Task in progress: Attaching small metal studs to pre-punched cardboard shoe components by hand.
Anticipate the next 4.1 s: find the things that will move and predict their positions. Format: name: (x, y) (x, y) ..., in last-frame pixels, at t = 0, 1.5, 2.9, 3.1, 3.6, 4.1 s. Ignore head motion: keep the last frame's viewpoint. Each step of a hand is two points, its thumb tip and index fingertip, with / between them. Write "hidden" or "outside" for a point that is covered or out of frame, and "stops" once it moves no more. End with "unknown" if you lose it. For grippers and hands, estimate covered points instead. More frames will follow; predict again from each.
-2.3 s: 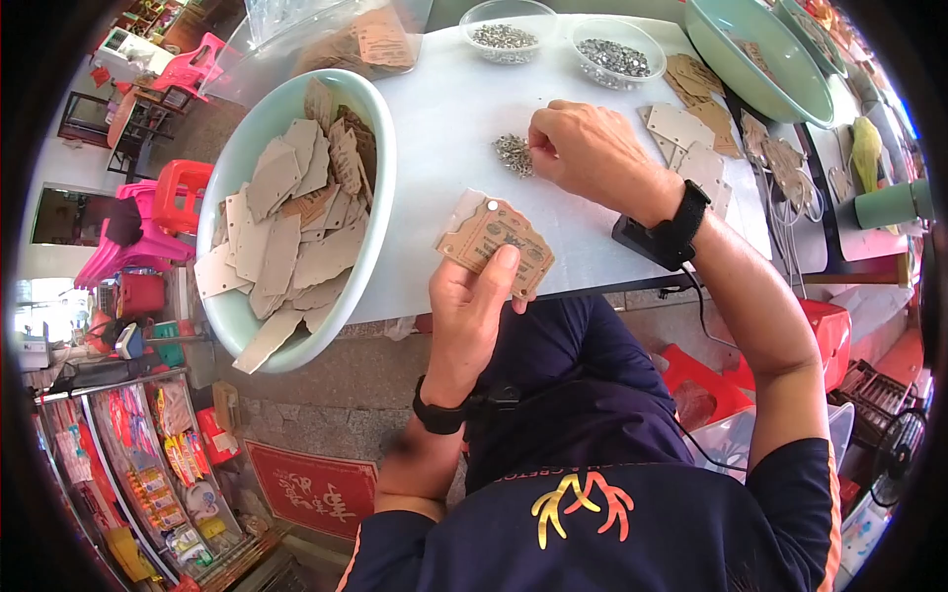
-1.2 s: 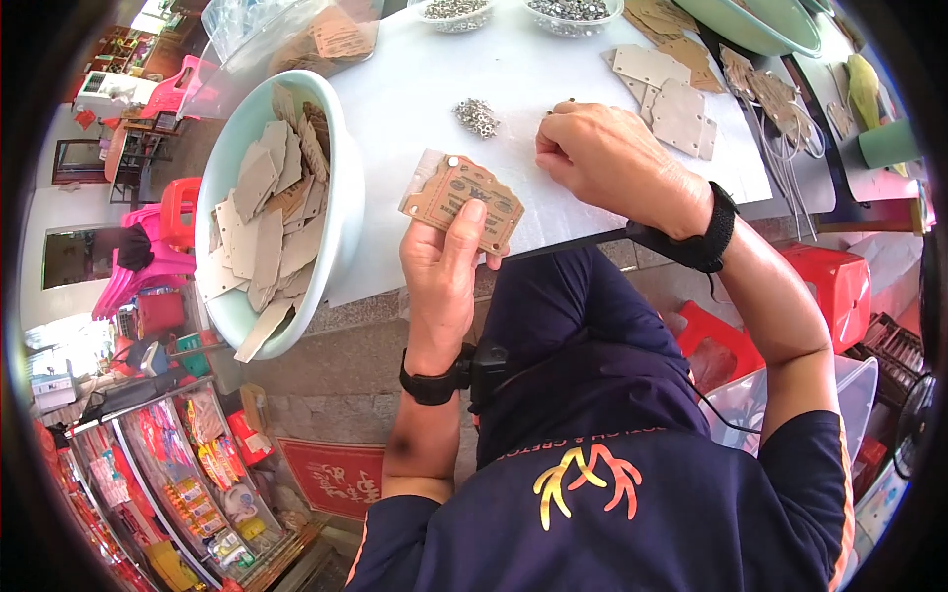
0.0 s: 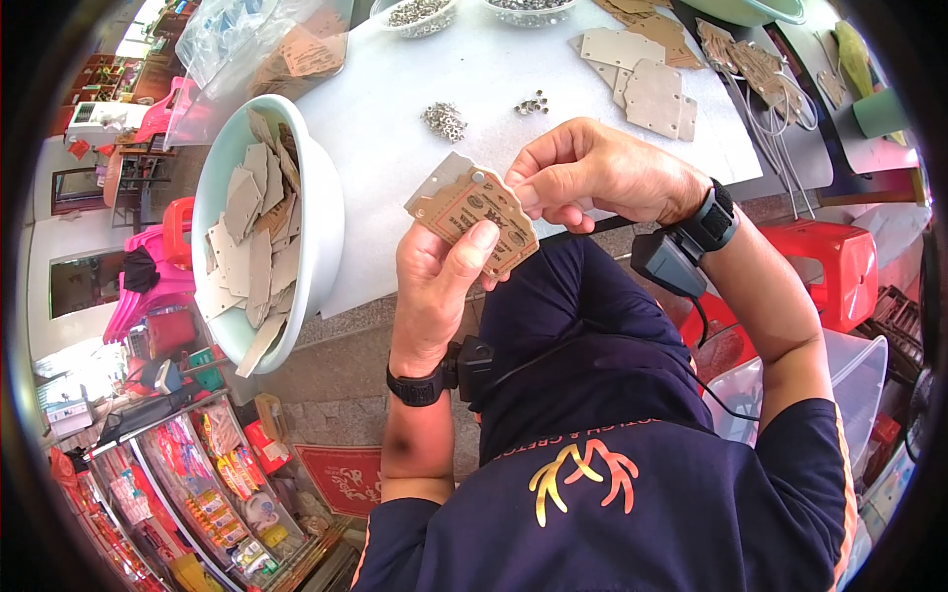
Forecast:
brown printed cardboard tag with grey backing: (471, 213) (457, 189) (470, 201) (466, 200) (471, 200) (456, 184)
left hand: (482, 228)/(492, 190) (478, 200)/(477, 165) (490, 209)/(504, 190) (487, 203)/(498, 184) (491, 202)/(504, 187) (470, 179)/(479, 157)
right hand: (523, 196)/(510, 206) (512, 185)/(507, 181) (531, 193)/(531, 187) (566, 94)/(562, 84) (552, 84)/(557, 84) (529, 172)/(531, 166)

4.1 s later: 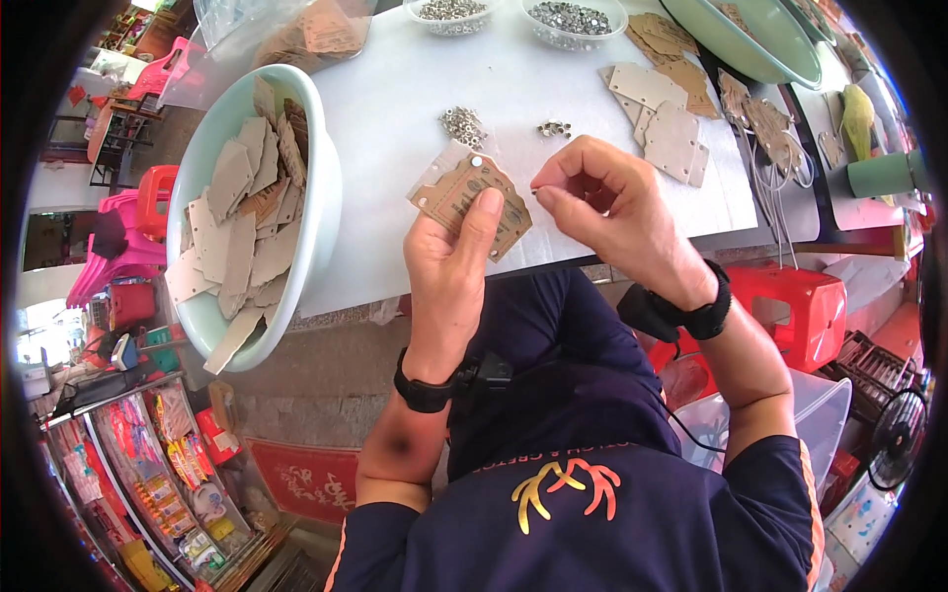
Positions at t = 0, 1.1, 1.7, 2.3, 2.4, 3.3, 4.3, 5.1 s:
brown printed cardboard tag with grey backing: (470, 197) (475, 198) (476, 198) (477, 217) (477, 222) (459, 197) (478, 227) (491, 227)
small silver metal stud: (533, 191) (519, 192) (518, 193) (528, 210) (531, 213) (508, 194) (534, 226) (545, 234)
left hand: (488, 195)/(496, 173) (507, 201)/(506, 172) (507, 202)/(505, 177) (517, 220)/(514, 196) (520, 226)/(517, 201) (498, 204)/(485, 172) (518, 238)/(517, 208) (531, 246)/(524, 218)
right hand: (545, 196)/(546, 190) (530, 202)/(535, 197) (528, 200)/(528, 190) (538, 220)/(533, 205) (540, 222)/(535, 206) (521, 204)/(517, 197) (548, 236)/(551, 221) (555, 245)/(554, 226)

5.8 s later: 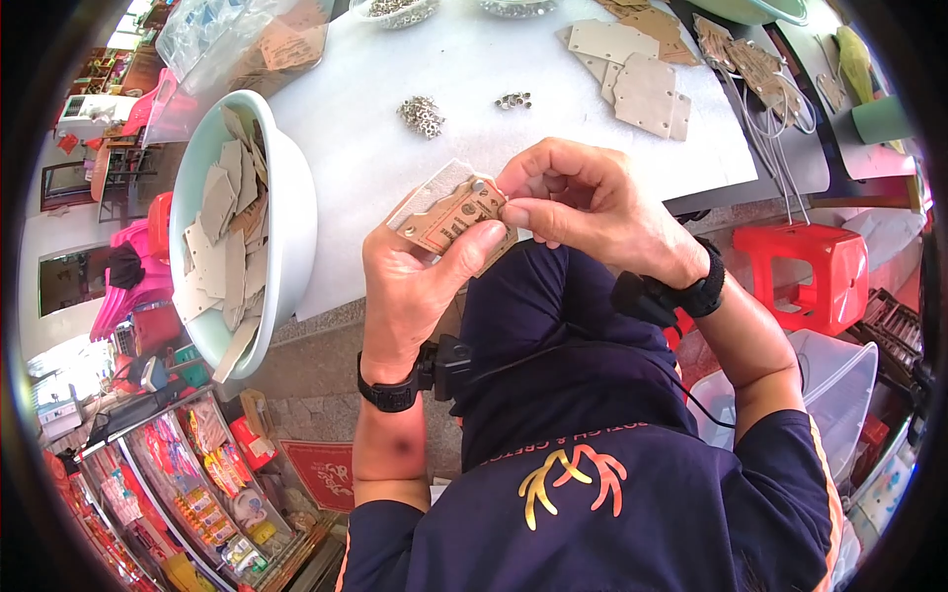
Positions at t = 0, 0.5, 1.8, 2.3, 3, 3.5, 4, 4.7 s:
brown printed cardboard tag with grey backing: (452, 213) (461, 221) (405, 198) (402, 200) (394, 205) (396, 204) (396, 201) (397, 196)
small silver metal stud: hidden hidden (443, 174) (438, 177) (425, 184) stops
left hand: (491, 230)/(487, 191) (497, 235)/(487, 201) (441, 214)/(444, 181) (433, 223)/(432, 188) (426, 225)/(420, 193) (425, 225)/(421, 195) unknown
right hand: (512, 215)/(502, 196) (526, 228)/(523, 209) (487, 205)/(492, 214) (477, 206)/(479, 213) (443, 92)/(457, 86) (459, 82)/(473, 75) (448, 92)/(459, 84) (448, 93)/(458, 85)

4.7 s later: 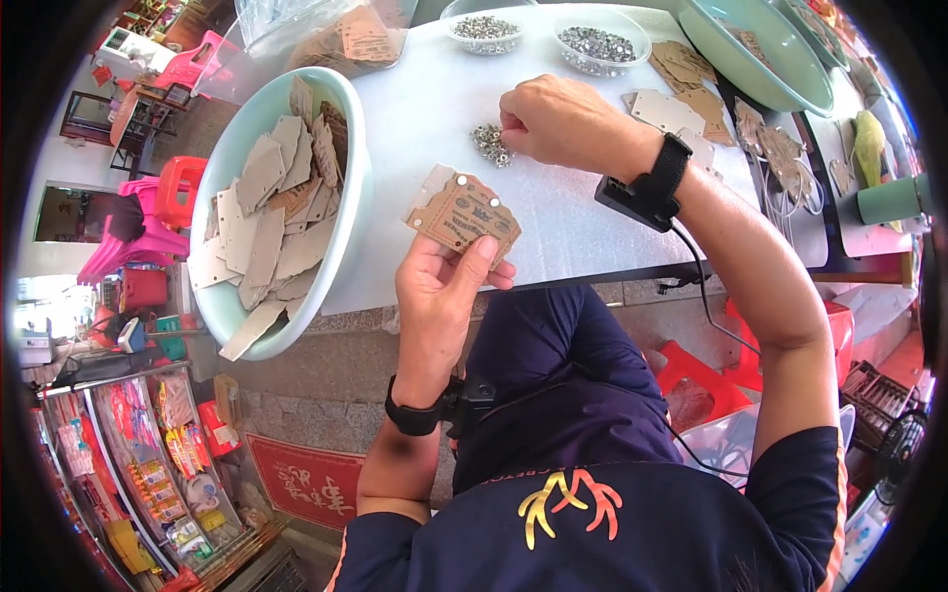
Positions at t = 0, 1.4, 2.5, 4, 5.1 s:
brown printed cardboard tag with grey backing: (462, 213) (458, 214) (459, 213) (470, 189) (487, 195)
small silver metal stud: (495, 203) (489, 202) (489, 198) (501, 171) (519, 179)
left hand: (491, 240)/(486, 213) (484, 239)/(482, 219) (485, 237)/(482, 213) (497, 218)/(487, 186) (513, 224)/(505, 194)
right hand: (517, 128)/(526, 123) (533, 130)/(537, 126) (541, 137)/(546, 133) (533, 226)/(536, 227) (558, 227)/(539, 229)

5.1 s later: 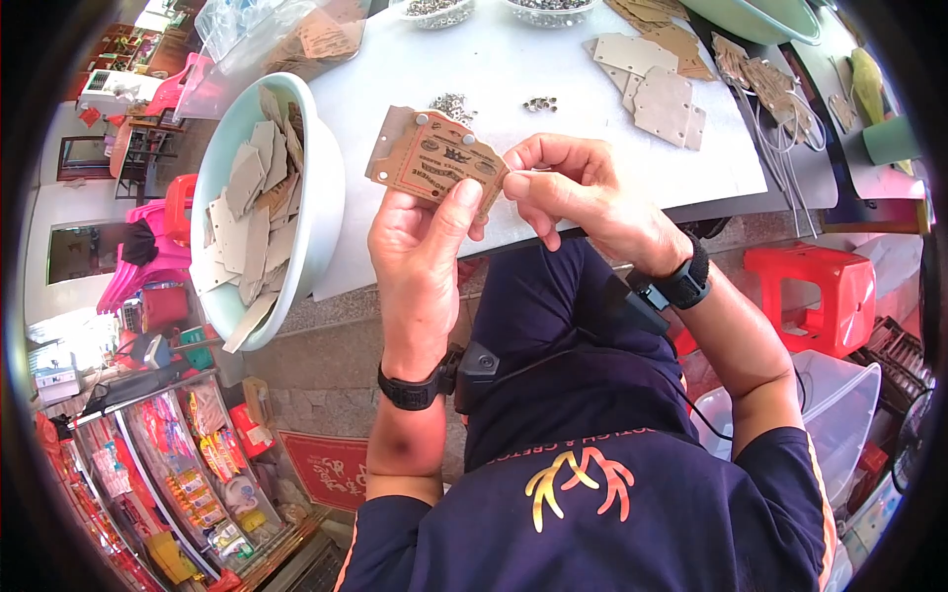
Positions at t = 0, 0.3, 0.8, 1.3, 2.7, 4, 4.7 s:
small silver metal stud: (468, 139) (477, 138) (488, 133) (471, 134) (480, 153) (482, 143) (485, 146)
left hand: (466, 185)/(458, 156) (475, 185)/(462, 155) (486, 180)/(466, 145) (467, 180)/(447, 142) (483, 197)/(459, 152) (489, 184)/(461, 148) (491, 193)/(459, 158)
right hand: (512, 180)/(500, 187) (514, 176)/(505, 184) (533, 151)/(510, 177) (514, 159)/(506, 181) (568, 113)/(571, 106) (516, 191)/(523, 192) (515, 195)/(526, 192)

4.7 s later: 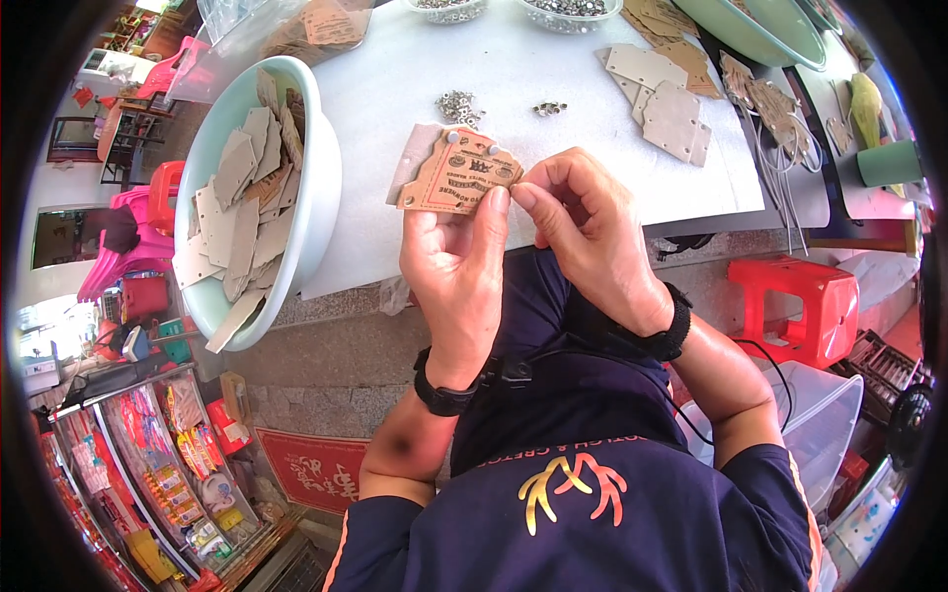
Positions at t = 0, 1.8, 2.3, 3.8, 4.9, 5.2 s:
brown printed cardboard tag with grey backing: (453, 172) (468, 181) (457, 152) (459, 157) hidden hidden
left hand: (498, 198)/(467, 160) (508, 201)/(481, 167) (500, 175)/(477, 143) (484, 187)/(476, 141) (482, 178)/(505, 181) (481, 179)/(504, 181)
right hand: (521, 201)/(531, 199) (528, 196)/(531, 191) (526, 170)/(520, 173) (529, 179)/(520, 194) (651, 75)/(658, 49) (658, 62)/(652, 36)

